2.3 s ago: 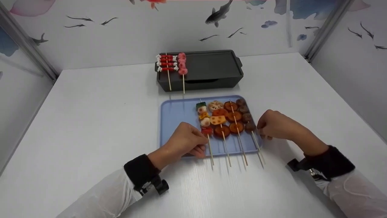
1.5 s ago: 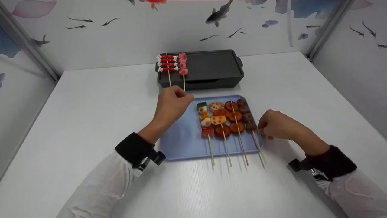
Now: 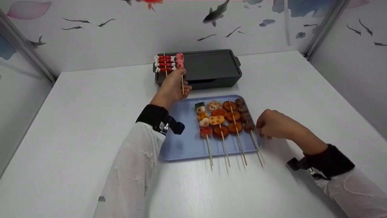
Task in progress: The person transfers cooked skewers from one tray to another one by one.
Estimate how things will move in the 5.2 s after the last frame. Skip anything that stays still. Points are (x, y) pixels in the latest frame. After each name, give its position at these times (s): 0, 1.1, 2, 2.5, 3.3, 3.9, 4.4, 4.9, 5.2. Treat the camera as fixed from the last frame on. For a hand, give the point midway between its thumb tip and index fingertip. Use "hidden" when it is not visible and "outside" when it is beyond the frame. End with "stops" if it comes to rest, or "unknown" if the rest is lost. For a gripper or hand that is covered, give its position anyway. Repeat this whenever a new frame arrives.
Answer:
pink meatball skewer: (180, 65) (183, 64) (185, 74) (186, 89) (190, 115) (190, 120) stops
left hand: (190, 78) (192, 80) (195, 100) (198, 117) (204, 144) (205, 150) (204, 152) stops

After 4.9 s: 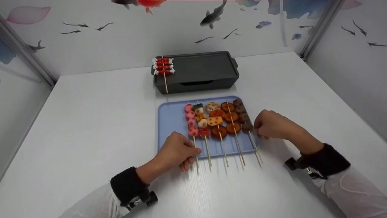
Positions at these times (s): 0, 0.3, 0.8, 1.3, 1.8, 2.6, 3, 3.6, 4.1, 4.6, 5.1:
red and white skewer: (163, 67) (163, 67) (163, 67) (163, 67) (163, 67) (163, 66) (163, 64) (160, 61) (163, 81) (169, 115) (171, 125)
left hand: (203, 155) (201, 153) (194, 146) (180, 120) (167, 90) (172, 84) (172, 81) (171, 88) (173, 115) (179, 148) (181, 156)

